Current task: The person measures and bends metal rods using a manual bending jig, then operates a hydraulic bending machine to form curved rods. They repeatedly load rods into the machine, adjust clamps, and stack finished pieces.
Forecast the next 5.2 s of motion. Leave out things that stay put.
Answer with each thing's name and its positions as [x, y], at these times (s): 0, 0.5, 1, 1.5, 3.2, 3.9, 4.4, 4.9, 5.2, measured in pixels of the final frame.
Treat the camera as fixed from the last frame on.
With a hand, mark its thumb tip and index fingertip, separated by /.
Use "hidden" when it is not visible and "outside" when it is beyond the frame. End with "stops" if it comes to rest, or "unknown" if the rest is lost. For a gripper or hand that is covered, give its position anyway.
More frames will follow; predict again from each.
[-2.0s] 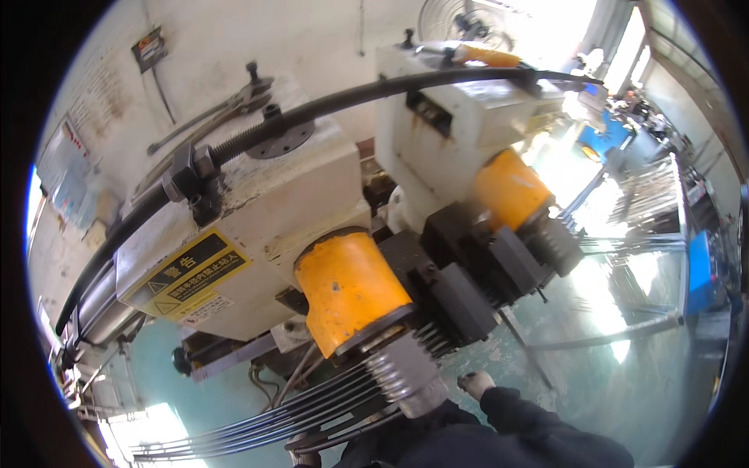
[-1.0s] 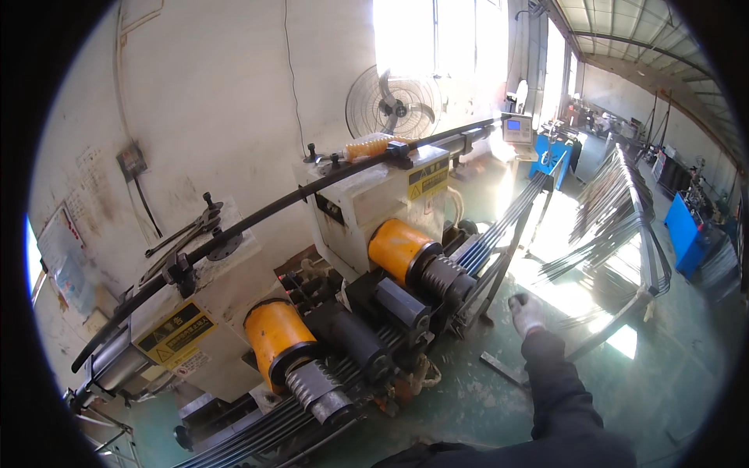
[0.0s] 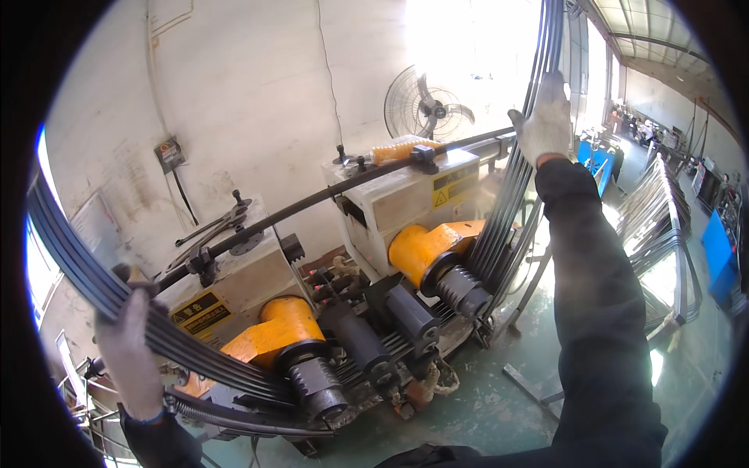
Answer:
bundle of dark metal rods: [396, 344] [396, 355] [391, 357] [391, 356] [384, 369] [137, 339] hidden hidden hidden
left hand: [130, 288]/[129, 275] [187, 257]/[183, 237] [193, 235]/[182, 218] [163, 200]/[162, 175] [174, 284]/[169, 271] [183, 390]/[171, 386] unknown
right hand: [516, 107]/[551, 74] [455, 76]/[462, 94] [455, 77]/[461, 90] [455, 77]/[461, 87] [469, 106]/[476, 119] unknown

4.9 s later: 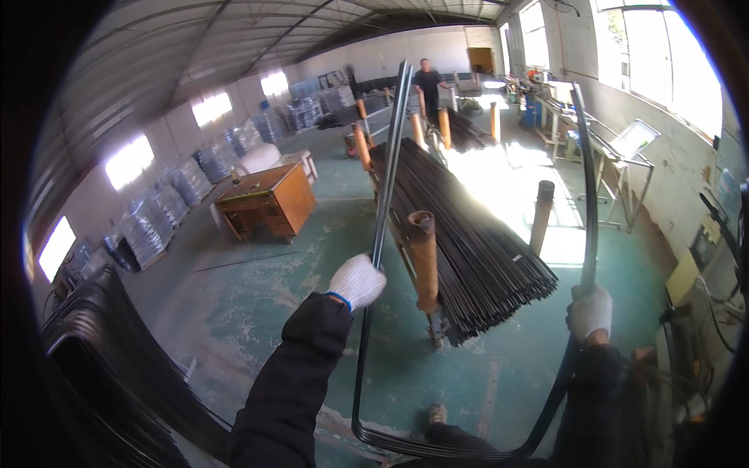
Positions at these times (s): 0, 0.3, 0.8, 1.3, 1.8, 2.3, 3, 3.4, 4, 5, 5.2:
bundle of dark metal rods: [442, 452] [368, 388] [357, 184] [389, 184] [433, 186] [377, 224] [440, 184] stops
left hand: [372, 284]/[368, 280] [286, 288]/[284, 290] [275, 282]/[275, 283] [305, 231]/[304, 230] [357, 199]/[359, 196] [390, 197]/[391, 197] [403, 209]/[404, 211] [399, 209]/[398, 213] stops
right hand: [573, 289]/[572, 296] [426, 245]/[434, 247] [359, 216]/[367, 218] [383, 228]/[388, 230] [413, 211]/[417, 215] [429, 213]/[432, 218] [446, 234]/[451, 241] stops

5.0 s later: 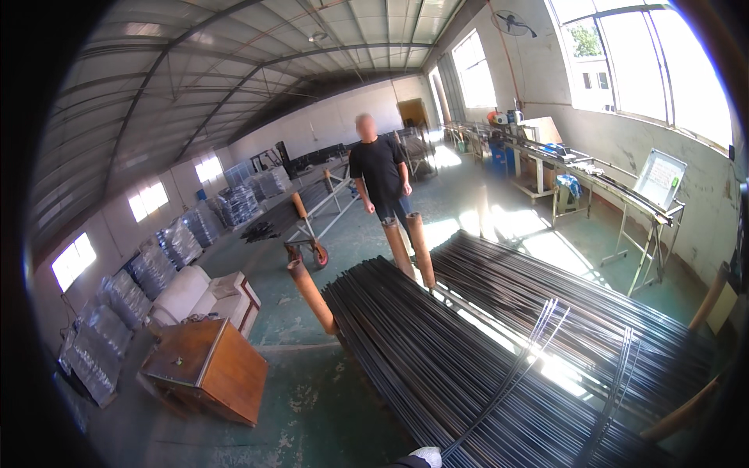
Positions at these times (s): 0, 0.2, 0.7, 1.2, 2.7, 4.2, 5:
bundle of dark metal rods: [507, 384] [507, 385] [517, 383] [510, 384] [474, 360] stops
single U-shaped metal rod: hidden hidden hidden hidden [350, 321] [380, 275] [411, 271]
left hand: [440, 458]/[439, 460] [441, 458]/[440, 461] [446, 461]/[444, 460] [441, 459]/[441, 460] [320, 392]/[319, 393] [270, 333]/[272, 338] [289, 321]/[290, 326]
right hand: outside outside outside outside [447, 419]/[450, 422] [354, 341]/[363, 347] [383, 340]/[390, 346]

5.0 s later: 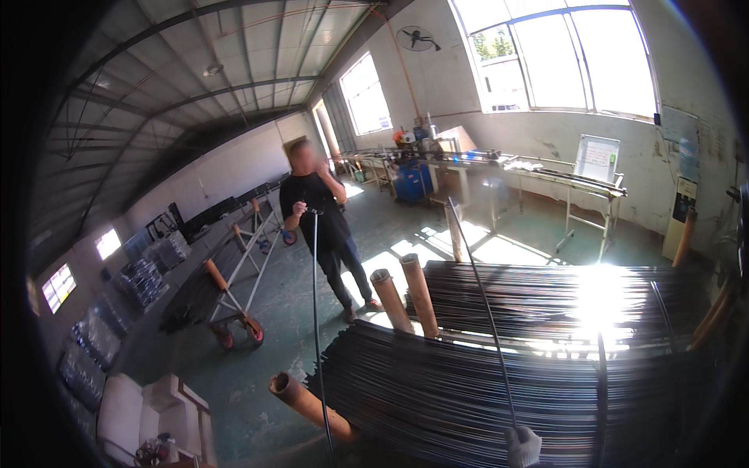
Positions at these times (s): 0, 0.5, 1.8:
single U-shaped metal rod: [494, 333] [438, 337] [353, 351]
right hand: [508, 430]/[511, 429] [477, 426]/[482, 423] [407, 427]/[412, 424]

